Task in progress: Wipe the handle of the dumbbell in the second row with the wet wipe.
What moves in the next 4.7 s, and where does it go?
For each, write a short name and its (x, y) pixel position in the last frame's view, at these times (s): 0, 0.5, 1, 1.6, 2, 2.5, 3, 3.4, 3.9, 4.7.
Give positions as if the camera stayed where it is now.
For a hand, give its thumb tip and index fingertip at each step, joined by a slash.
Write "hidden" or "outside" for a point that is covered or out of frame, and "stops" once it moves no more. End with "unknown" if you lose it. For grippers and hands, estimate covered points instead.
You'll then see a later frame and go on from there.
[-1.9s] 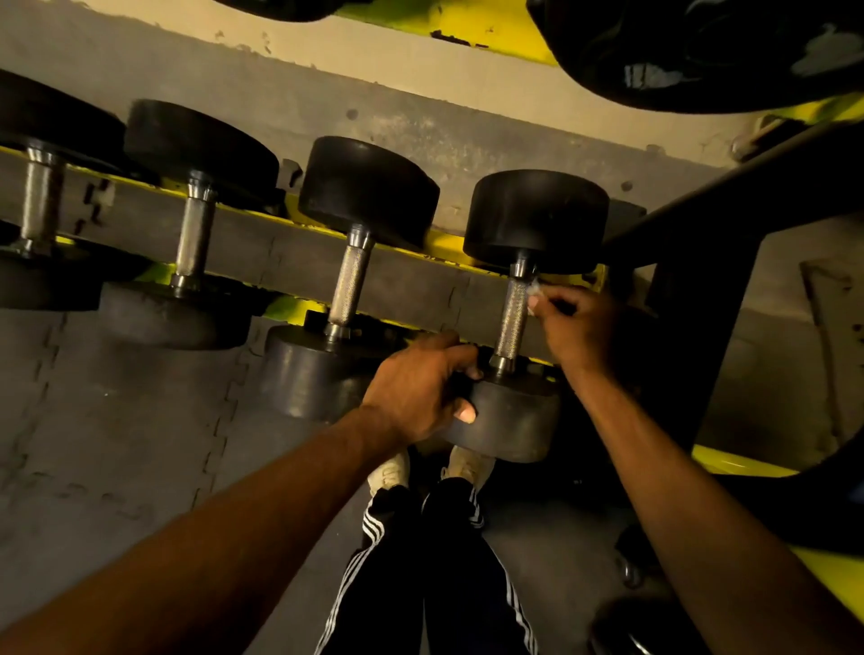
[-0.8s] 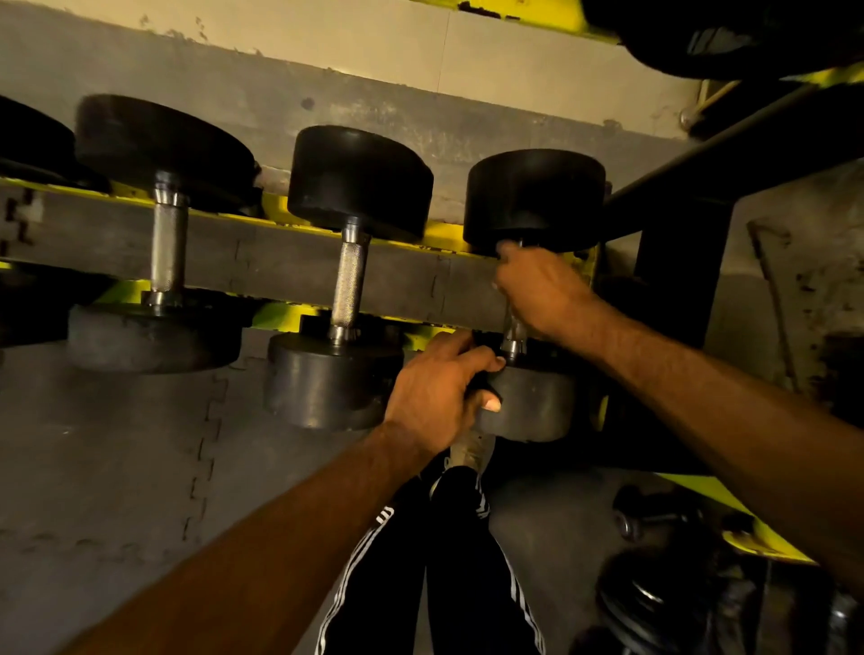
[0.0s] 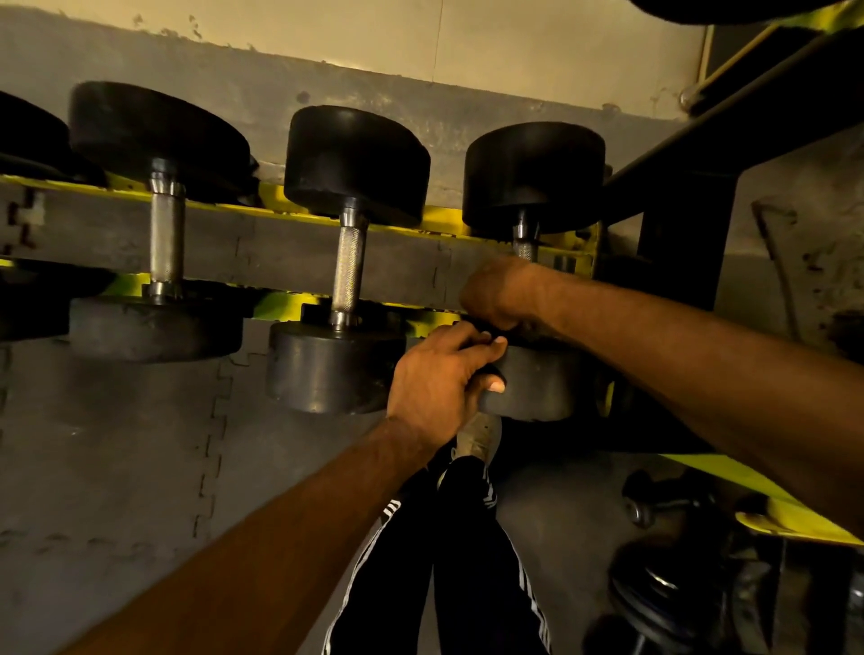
crumpled white wet wipe: hidden (525, 321) (532, 298) (541, 271) (512, 296) (505, 281) (524, 288) (539, 293) (542, 271) (516, 229)
right hand: (494, 317)/(494, 312) (533, 326)/(526, 323) (530, 328)/(513, 322) (530, 282)/(544, 273) (516, 304)/(512, 296) (512, 295)/(504, 284) (508, 314)/(499, 305) (533, 279)/(535, 270) (536, 256)/(536, 249) (514, 240)/(511, 231)

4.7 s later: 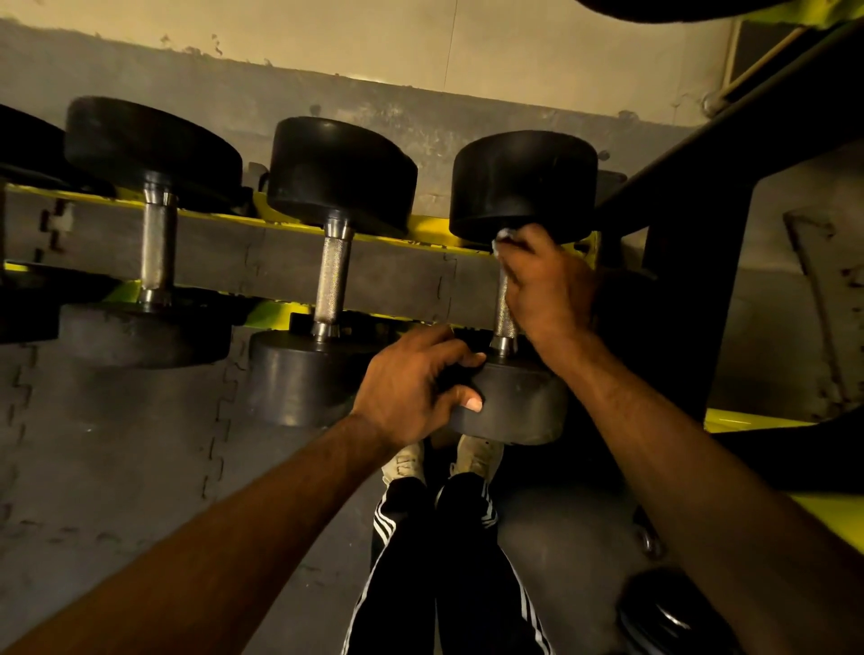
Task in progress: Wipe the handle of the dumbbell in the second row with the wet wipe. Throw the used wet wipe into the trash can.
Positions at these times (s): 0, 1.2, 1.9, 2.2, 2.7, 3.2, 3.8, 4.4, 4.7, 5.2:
crumpled white wet wipe: (504, 238) hidden (522, 316) (526, 342) (555, 528) hidden hidden hidden hidden hidden
left hand: (488, 395)/(474, 363) (490, 397)/(477, 363) (485, 387)/(469, 357) (499, 419)/(487, 371) outside/(383, 477) unknown
right hand: (501, 250)/(500, 240) (489, 321)/(481, 312) (519, 314)/(517, 299) (530, 339)/(535, 326) (603, 539)/(560, 392) unknown

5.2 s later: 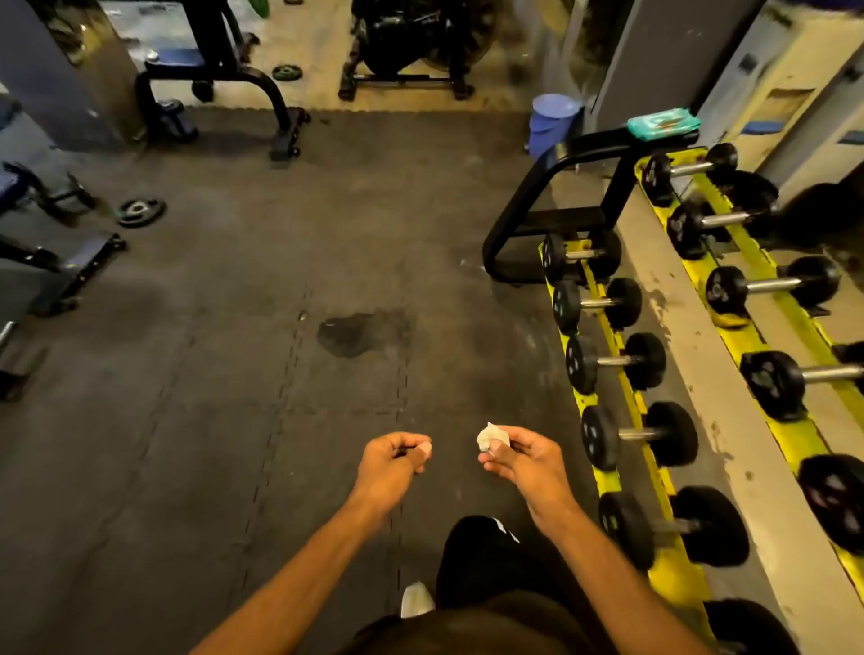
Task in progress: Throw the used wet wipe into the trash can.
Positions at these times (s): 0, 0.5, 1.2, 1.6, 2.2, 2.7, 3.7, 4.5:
crumpled white wet wipe: (493, 438) (451, 254) (425, 107) (438, 70) (453, 17) (487, 4) outside outside
left hand: (425, 446)/(431, 443) (399, 250)/(404, 245) (387, 104)/(389, 106) (405, 64)/(408, 63) (427, 7)/(430, 8) outside outside outside
right hand: (491, 445)/(487, 430) (451, 260)/(450, 255) (424, 107)/(424, 109) (437, 69)/(437, 70) (452, 16)/(453, 16) (486, 1)/(487, 4) outside outside

